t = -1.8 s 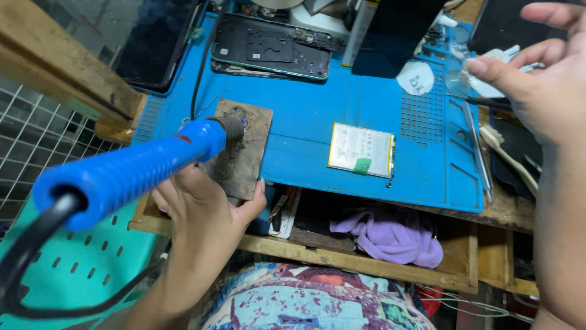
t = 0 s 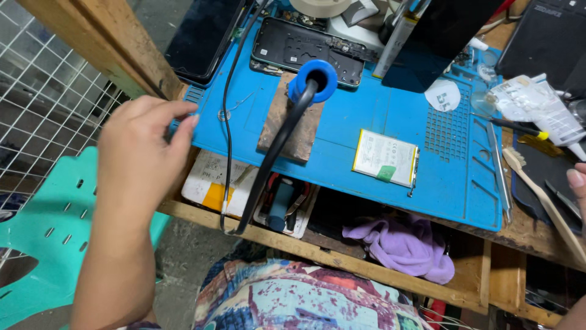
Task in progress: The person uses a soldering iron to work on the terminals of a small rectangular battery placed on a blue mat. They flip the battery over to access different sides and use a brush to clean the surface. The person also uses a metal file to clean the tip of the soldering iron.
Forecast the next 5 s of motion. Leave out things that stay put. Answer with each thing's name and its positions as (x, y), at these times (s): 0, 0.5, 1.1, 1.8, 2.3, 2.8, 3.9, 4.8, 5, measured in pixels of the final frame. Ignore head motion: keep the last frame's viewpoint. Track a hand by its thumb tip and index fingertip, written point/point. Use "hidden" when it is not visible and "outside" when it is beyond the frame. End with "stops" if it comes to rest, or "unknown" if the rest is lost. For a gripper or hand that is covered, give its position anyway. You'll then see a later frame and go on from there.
blue-handled soldering iron: (309, 84) (309, 84) (309, 84) (309, 84) (309, 84) (314, 46) outside outside (543, 216)
small coil of solder wire: (225, 115) (228, 111) hidden hidden hidden hidden hidden (397, 152) (390, 150)
left hand: (195, 119)/(190, 106) (224, 115)/(219, 108) (213, 117)/(200, 112) (387, 225)/(402, 213) (382, 192)/(390, 182) (381, 185)/(380, 176) (375, 178)/(375, 172) (410, 157)/(407, 150) (401, 152)/(397, 146)
right hand: (571, 175)/(574, 174) (558, 167)/(561, 164) (561, 179)/(564, 176) (552, 177)/(555, 167) (436, 123)/(451, 90) (309, 77)/(349, 62) outside outside outside

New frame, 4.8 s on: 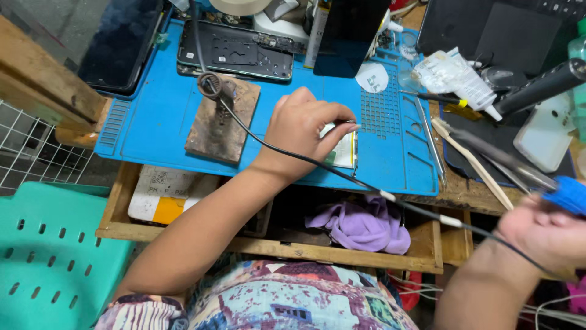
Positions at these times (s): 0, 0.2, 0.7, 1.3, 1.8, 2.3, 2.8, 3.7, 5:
blue-handled soldering iron: (554, 186) (484, 165) (460, 157) (458, 159) (461, 160) (491, 157) (462, 156) (460, 156) (467, 162)
small coil of solder wire: (348, 123) (344, 118) (339, 112) (340, 113) (339, 112) (340, 115) (339, 115) (340, 115) (335, 106)
left hand: (354, 128)/(350, 122) (347, 124)/(342, 118) (342, 119)/(340, 113) (342, 120)/(340, 113) (342, 119)/(342, 112) (341, 122)/(341, 113) (341, 122)/(341, 114) (343, 122)/(342, 114) (339, 110)/(334, 104)
right hand: outside/(571, 208) (561, 162)/(535, 178) (523, 145)/(509, 162) (518, 145)/(508, 163) (524, 149)/(504, 170) (551, 155)/(524, 167) (527, 143)/(498, 165) (523, 141)/(496, 166) (529, 150)/(500, 169)

